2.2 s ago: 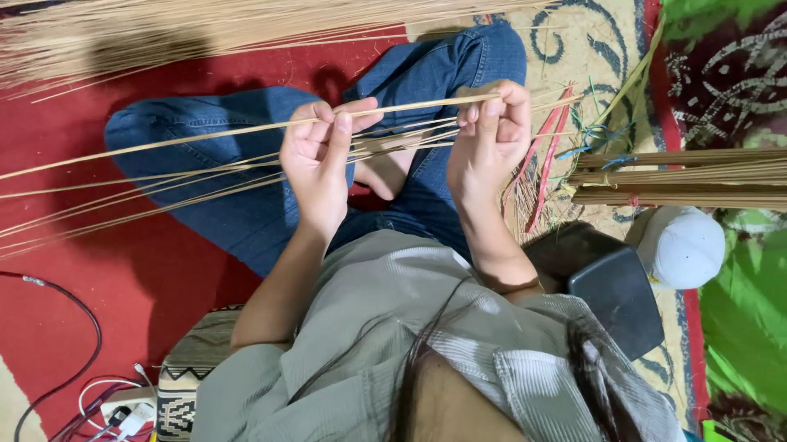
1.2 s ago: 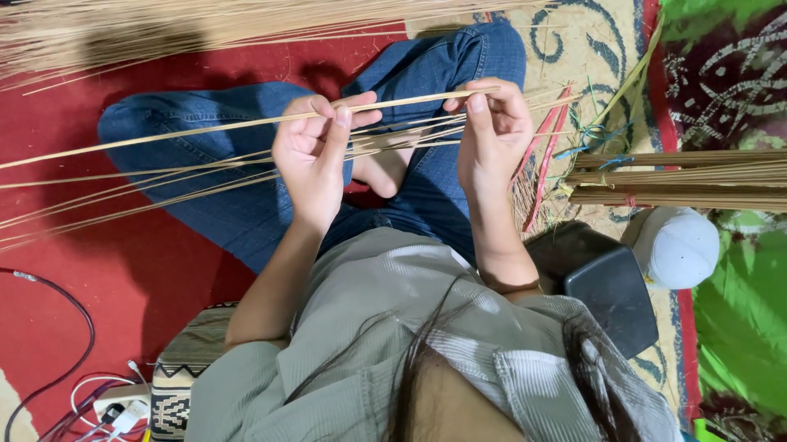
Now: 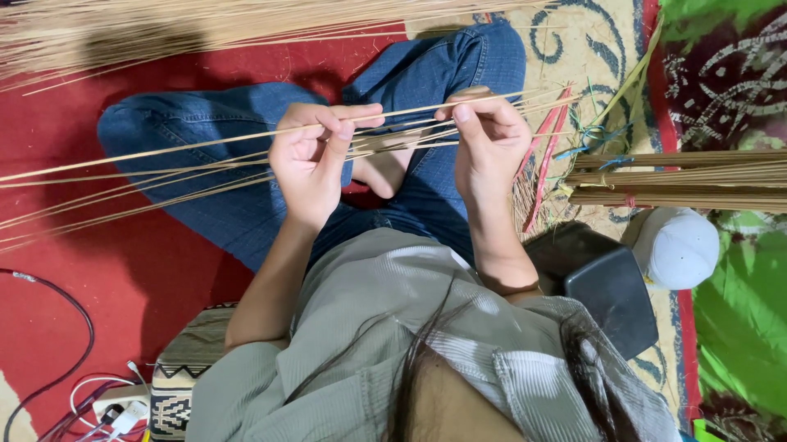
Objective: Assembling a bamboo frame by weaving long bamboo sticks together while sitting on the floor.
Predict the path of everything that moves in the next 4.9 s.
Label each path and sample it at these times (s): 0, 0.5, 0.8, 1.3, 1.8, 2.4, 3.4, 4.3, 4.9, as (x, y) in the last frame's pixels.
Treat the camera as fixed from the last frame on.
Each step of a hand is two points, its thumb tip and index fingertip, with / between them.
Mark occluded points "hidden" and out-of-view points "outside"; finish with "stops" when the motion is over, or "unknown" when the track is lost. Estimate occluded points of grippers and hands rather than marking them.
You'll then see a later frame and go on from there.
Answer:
long thin bamboo stick: (261, 135) (261, 146) (260, 142) (261, 129) (261, 128) (261, 135) (261, 147) (263, 138) (260, 117)
left hand: (333, 119)/(333, 127) (337, 127)/(334, 135) (333, 125)/(330, 133) (336, 118)/(331, 126) (338, 118)/(333, 124) (331, 123)/(328, 128) (336, 128)/(329, 139) (338, 123)/(335, 131) (326, 113)/(313, 117)
right hand: (458, 106)/(457, 105) (452, 110)/(450, 113) (441, 114)/(431, 115) (453, 107)/(459, 102) (456, 105)/(451, 104) (461, 108)/(451, 106) (458, 110)/(450, 107) (482, 101)/(473, 92) (501, 107)/(470, 96)

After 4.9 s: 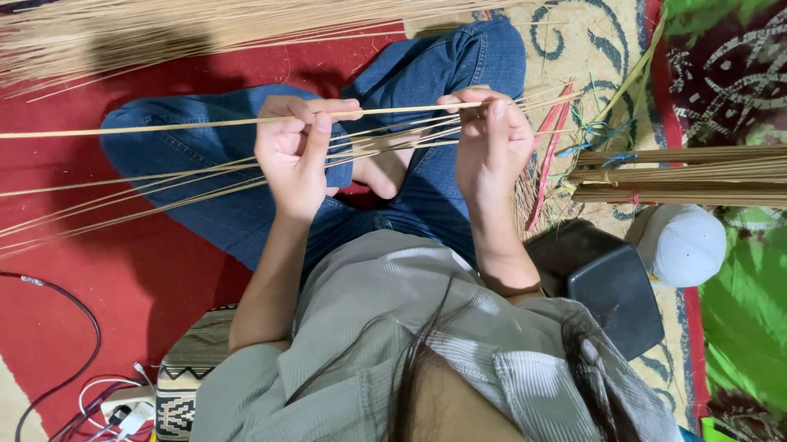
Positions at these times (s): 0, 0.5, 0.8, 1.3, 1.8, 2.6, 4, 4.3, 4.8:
long thin bamboo stick: (256, 120) (251, 130) (249, 146) (249, 144) (255, 130) (256, 169) (257, 140) (269, 111) (310, 102)
left hand: (321, 115)/(308, 120) (311, 123)/(300, 131) (318, 131)/(307, 148) (323, 127)/(312, 143) (324, 122)/(308, 120) (348, 138)/(340, 156) (333, 124)/(326, 135) (319, 100)/(326, 109) (353, 98)/(368, 81)
right hand: (497, 106)/(467, 95) (478, 110)/(468, 95) (480, 100)/(475, 106) (418, 138)/(424, 137) (462, 109)/(455, 105) (443, 114)/(442, 118) (468, 101)/(473, 106) (493, 85)/(490, 78) (512, 90)/(486, 85)

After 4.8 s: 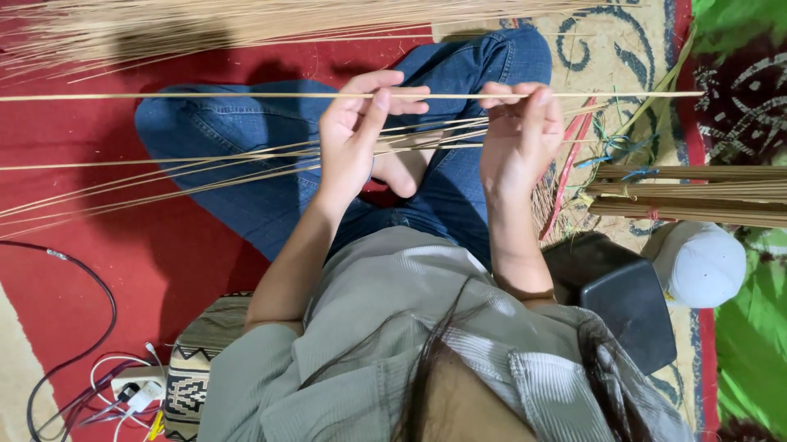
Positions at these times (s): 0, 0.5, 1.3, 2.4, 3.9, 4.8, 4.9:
long thin bamboo stick: (344, 95) (395, 97) (393, 102) (426, 118) (524, 133) (570, 215) (570, 179)
left hand: (387, 93)/(402, 78) (406, 96)/(426, 94) (355, 91)/(389, 93) (406, 109)/(438, 114) (412, 107)/(447, 115) (428, 119)/(452, 127) (420, 112)/(446, 119)
right hand: (542, 95)/(516, 89) (516, 105)/(503, 100) (548, 113)/(546, 109) (524, 149)/(536, 154) (497, 126)/(515, 125) (504, 155)/(514, 163) (509, 139)/(524, 146)

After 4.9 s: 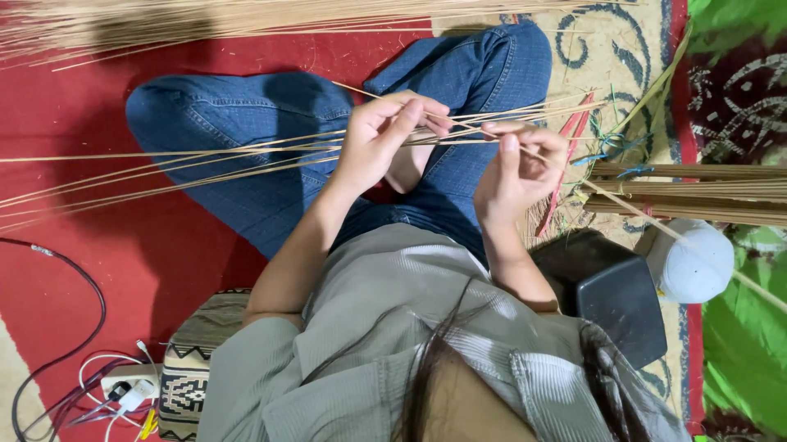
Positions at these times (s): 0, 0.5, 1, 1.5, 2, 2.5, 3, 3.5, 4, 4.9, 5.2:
long thin bamboo stick: (572, 176) (576, 120) (574, 122) (514, 100) (485, 111) (410, 89) (403, 113) (403, 89) (403, 86) (376, 80) (345, 94)
left hand: (422, 106)/(448, 113) (361, 82)/(390, 94) (373, 84)/(395, 99) (308, 57)/(347, 76) (417, 109)/(427, 123) (305, 68)/(328, 78) (393, 105)/(410, 124) (348, 81)/(367, 88) (337, 76)/(363, 89) (309, 69)/(339, 82) (366, 80)/(390, 85)
right hand: (511, 135)/(526, 141) (520, 100)/(534, 103) (512, 99)/(526, 102) (549, 103)/(559, 101) (506, 95)/(519, 97) (540, 95)/(554, 98) (486, 99)/(497, 104) (530, 83)/(542, 79) (514, 76)/(518, 69) (547, 67)/(558, 59) (521, 74)/(536, 72)

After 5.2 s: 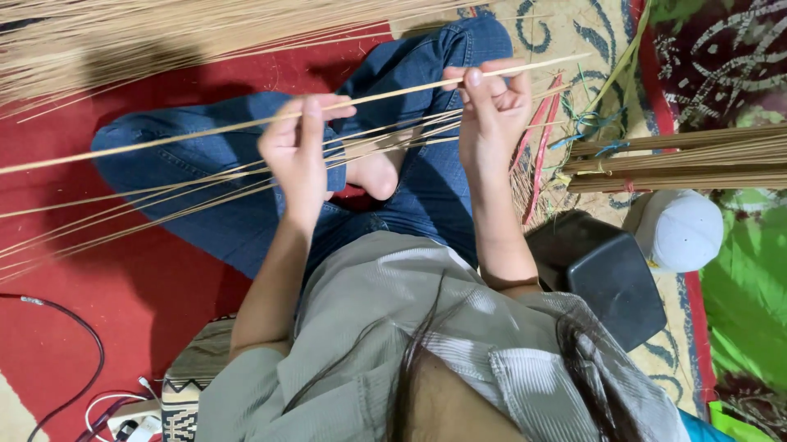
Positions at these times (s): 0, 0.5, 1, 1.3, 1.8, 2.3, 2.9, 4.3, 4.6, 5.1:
long thin bamboo stick: (295, 115) (271, 135) (260, 133) (268, 129) (315, 116) (281, 156) hidden hidden hidden hidden
long thin bamboo stick: hidden hidden hidden hidden hidden hidden hidden (314, 81) (303, 105) (253, 132)
left hand: (314, 99)/(340, 101) (329, 108)/(353, 104) (311, 109)/(336, 101) (328, 106)/(345, 95) (248, 115)/(170, 101) (324, 156)/(321, 144) (303, 57)/(303, 45) (224, 100)/(198, 93) (309, 105)/(319, 94) (309, 116)/(333, 107)
right hand: (469, 73)/(483, 69) (442, 81)/(443, 77) (492, 69)/(491, 60) (489, 74)/(487, 69) (540, 73)/(546, 59) (456, 121)/(451, 109) (385, 39)/(382, 30) (521, 56)/(535, 53) (457, 80)/(457, 76) (460, 88)/(453, 85)

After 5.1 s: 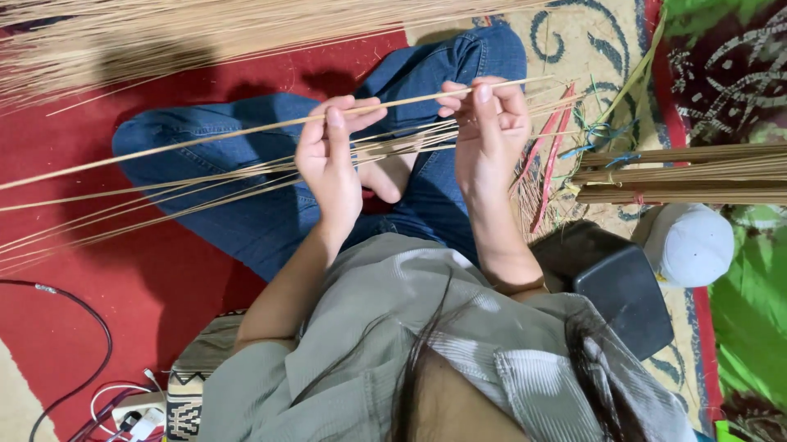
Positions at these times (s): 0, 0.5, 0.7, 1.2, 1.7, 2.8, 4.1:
long thin bamboo stick: (277, 125) (267, 121) (266, 128) (262, 128) (278, 108) (348, 118) (351, 102)
left hand: (331, 111)/(355, 104) (329, 110)/(334, 99) (359, 115)/(356, 110) (352, 111)/(351, 108) (301, 104)/(300, 91) (379, 113)/(386, 98) (304, 104)/(334, 95)
right hand: (481, 89)/(473, 86) (485, 95)/(477, 89) (473, 101)/(483, 92) (464, 101)/(475, 94) (583, 68)/(581, 64) (458, 97)/(484, 98) (480, 86)/(498, 82)

